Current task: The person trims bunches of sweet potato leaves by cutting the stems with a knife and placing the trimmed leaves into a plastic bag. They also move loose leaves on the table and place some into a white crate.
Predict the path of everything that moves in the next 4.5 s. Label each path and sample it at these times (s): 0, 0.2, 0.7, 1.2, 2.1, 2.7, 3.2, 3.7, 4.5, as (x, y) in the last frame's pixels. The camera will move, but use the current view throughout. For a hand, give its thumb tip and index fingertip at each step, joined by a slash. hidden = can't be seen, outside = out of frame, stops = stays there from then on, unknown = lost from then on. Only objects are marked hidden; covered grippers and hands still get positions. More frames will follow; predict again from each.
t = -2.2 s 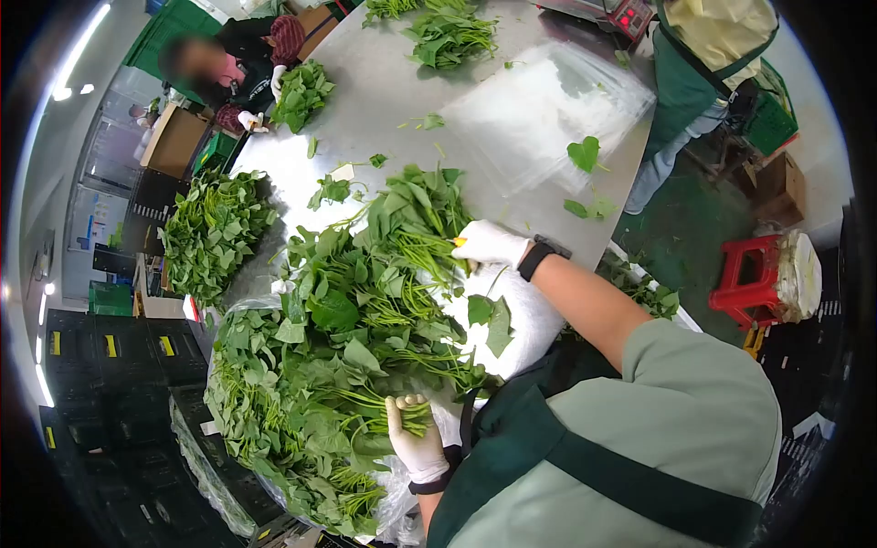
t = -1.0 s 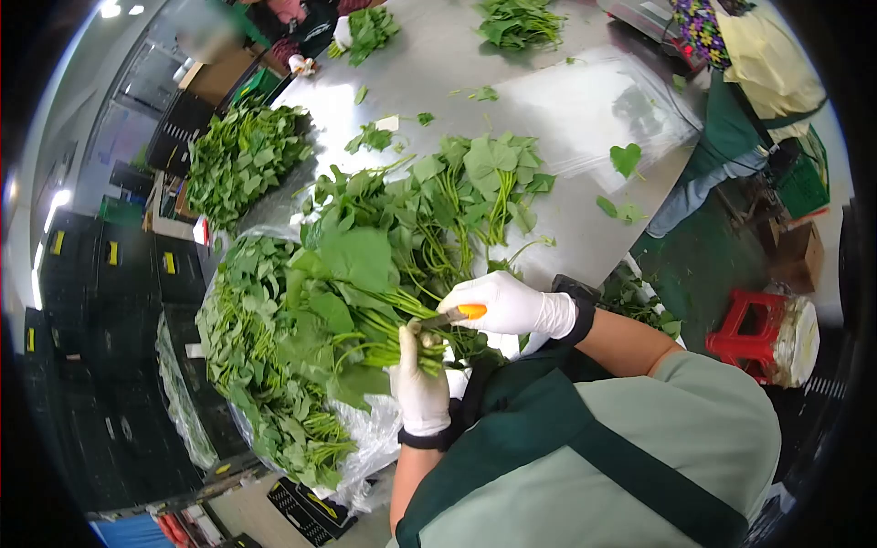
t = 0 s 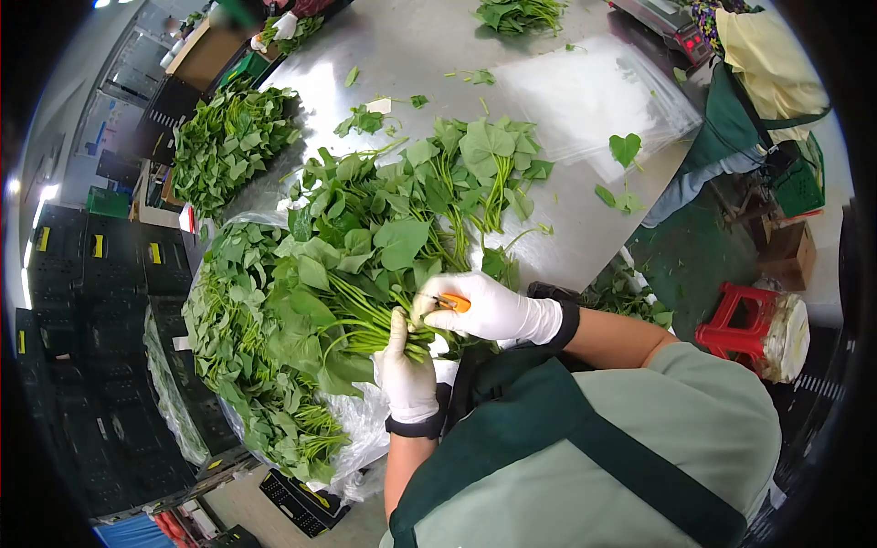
orange-handled knife: (452, 303) (468, 307) (452, 326) (450, 299) (455, 291) (454, 306) (423, 273) (428, 281) (516, 195)
large bunch of sweet potato leaves: (343, 310) (328, 307) (348, 285) (350, 283) (367, 260) (295, 301) (325, 286) (343, 280) (354, 289)
left hand: (403, 323)/(401, 308) (385, 320)/(389, 308) (401, 319)/(405, 311) (411, 306)/(412, 301) (435, 301)/(437, 301) (389, 303)/(381, 294) (390, 310)/(398, 296) (418, 312)/(416, 304) (418, 340)/(422, 336)
right hand: (427, 320)/(430, 311) (452, 325)/(452, 312) (442, 328)/(435, 320) (445, 307)/(442, 293) (450, 292)/(452, 283) (459, 319)/(454, 309) (413, 285)/(396, 265) (428, 294)/(423, 280) (505, 201)/(517, 201)

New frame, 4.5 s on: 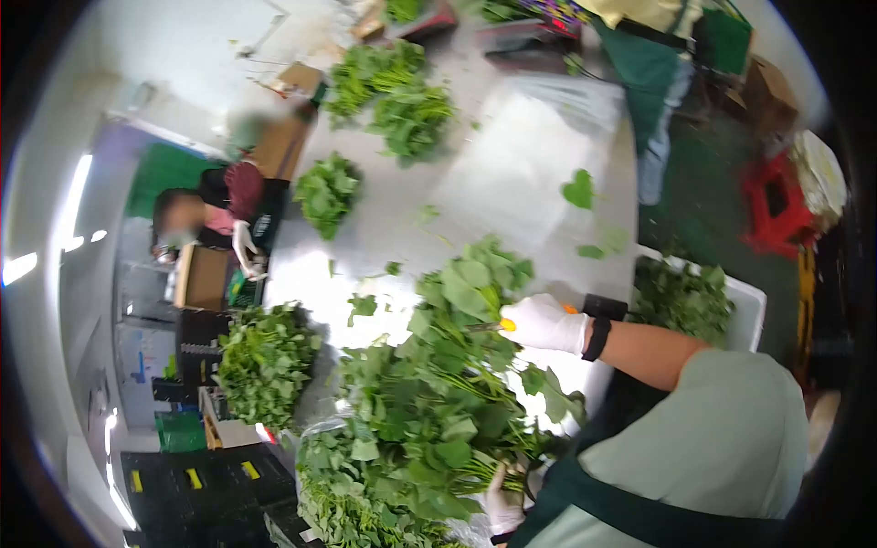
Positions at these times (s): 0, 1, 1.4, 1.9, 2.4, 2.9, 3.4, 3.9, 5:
orange-handled knife: (507, 325) (479, 276) (481, 313) (469, 381) (497, 430) (480, 419) (474, 412) (462, 428) (473, 411)
large bunch of sweet potato leaves: (428, 455) (412, 471) (396, 471) (423, 452) (417, 462) (400, 467) (400, 463) (391, 463) (409, 453)
handful of broad-leaved sweet potato stems: (477, 285) (441, 253) (413, 282) (402, 360) (424, 363) (387, 375) (372, 380) (383, 351) (402, 366)
left hand: (499, 467)/(502, 461) (488, 472)/(489, 474) (449, 465)/(450, 452) (491, 437)/(489, 424) (482, 442)/(478, 434) (470, 448)/(464, 436) (461, 444)/(456, 432) (477, 441)/(456, 425) (468, 438)/(469, 427)
right hand: (499, 338)/(511, 327) (462, 293)/(457, 297) (456, 337)/(448, 346) (450, 413)/(448, 400) (489, 431)/(485, 419) (471, 435)/(454, 415) (468, 429)/(463, 410) (460, 439)/(460, 425) (469, 414)/(461, 408)

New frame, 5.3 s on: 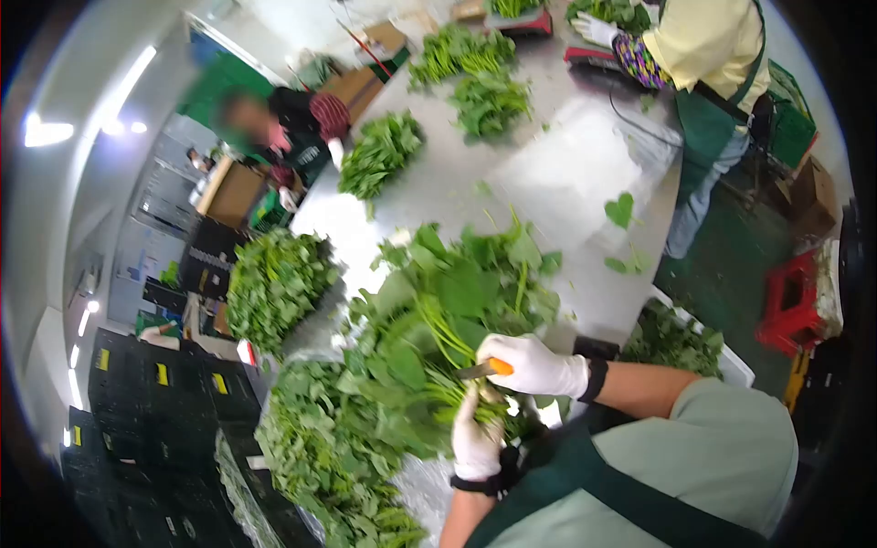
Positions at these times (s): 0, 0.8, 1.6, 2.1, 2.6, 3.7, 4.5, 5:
orange-handled knife: (495, 366) (491, 389) (543, 356) (502, 394) (543, 305) (515, 299) (492, 365) (494, 388)
large bunch of sweet potato leaves: (411, 386) (392, 382) (394, 391) (406, 401) (385, 439) (389, 412) (403, 395) (420, 374)
handful of broad-leaved sweet potato stems: (445, 304) (404, 355) hidden hidden hidden hidden hidden hidden
small handful of sweet potato stems: hidden (517, 268) (517, 268) (517, 268) (517, 268) (451, 250) (431, 318) (458, 339)
left hand: (471, 390)/(475, 380) (434, 386)/(453, 376) (454, 398)/(444, 390) (454, 416)/(451, 404) (429, 451)/(430, 442) (440, 416)/(441, 407) (443, 387)/(450, 384) (455, 383)/(474, 372)
right hand: (491, 374)/(488, 360) (486, 382)/(471, 374) (541, 370)/(540, 362) (488, 409)/(496, 400) (537, 313)/(552, 312) (500, 320)/(485, 293) (478, 388)/(457, 360) (493, 398)/(484, 393)

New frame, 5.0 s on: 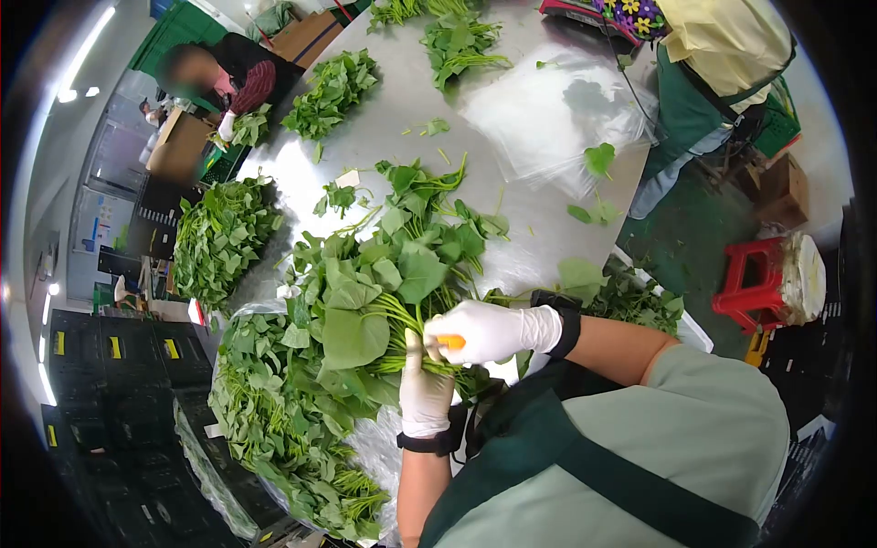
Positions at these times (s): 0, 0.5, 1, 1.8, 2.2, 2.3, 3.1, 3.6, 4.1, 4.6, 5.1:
orange-handled knife: (449, 341) (438, 343) (502, 268) (495, 139) (469, 223) (480, 226) (474, 218) (505, 200) (432, 343) (445, 310) (434, 323)
large bunch of sweet potato leaves: (367, 326) (326, 346) (309, 367) (360, 337) (361, 345) (359, 354) (357, 369) (355, 367) (338, 347) (292, 373) (308, 359)
thin sweet potato sprig: hidden hidden hidden hidden hidden hidden (433, 204) (400, 173) (337, 303) hidden hidden
left hand: (406, 336)/(427, 323) (372, 337)/(378, 329) (364, 373)/(371, 366) (410, 357)/(409, 343) (408, 364)/(411, 352) (405, 370)/(408, 358) (409, 385)/(407, 371) (403, 377)/(405, 365) (402, 353)/(408, 337) (347, 356)/(353, 345) (344, 346)/(353, 335)
right hand: (449, 353)/(439, 347) (435, 345)/(409, 307) (498, 269)/(497, 263) (482, 157)/(487, 161) (473, 231)/(470, 212) (488, 235)/(484, 223) (472, 224)/(481, 222) (472, 215)/(477, 220) (422, 358)/(425, 338) (438, 324)/(447, 308) (431, 324)/(430, 309)

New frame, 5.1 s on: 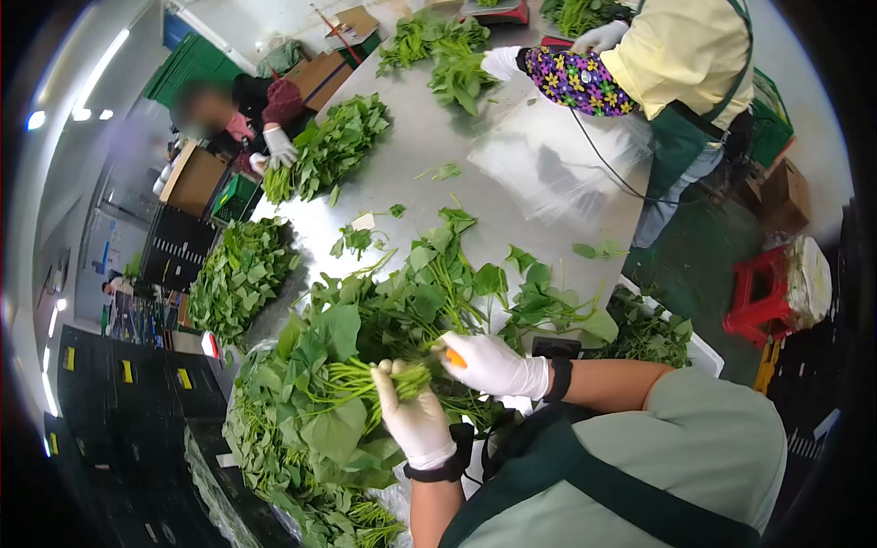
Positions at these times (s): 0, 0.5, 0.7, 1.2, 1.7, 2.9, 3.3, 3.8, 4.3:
orange-handled knife: (454, 356) (463, 321) (493, 293) (525, 309) (474, 375) (498, 382) (505, 337) (545, 332) hidden
large bunch of sweet potato leaves: (336, 390) (342, 414) (344, 428) (363, 421) (398, 390) (380, 389) (377, 392) (409, 372) (442, 265)
handful of small-leaved sweet potato stems: hidden (412, 303) (427, 292) (453, 297) (407, 336) hidden hidden hidden hidden
left hand: (370, 378)/(378, 369) (376, 413)/(382, 407) (380, 426)/(385, 420) (399, 421)/(405, 417) (456, 391)/(464, 376) (436, 403)/(435, 391) (435, 413)/(424, 389) (478, 397)/(453, 376) (516, 342)/(482, 309)
right hand: (449, 358)/(448, 345) (462, 328)/(473, 325) (489, 299)/(493, 300) (517, 320)/(521, 308) (477, 382)/(478, 369) (478, 401)/(481, 392) (499, 348)/(501, 332) (482, 403)/(453, 393) (481, 304)/(466, 295)

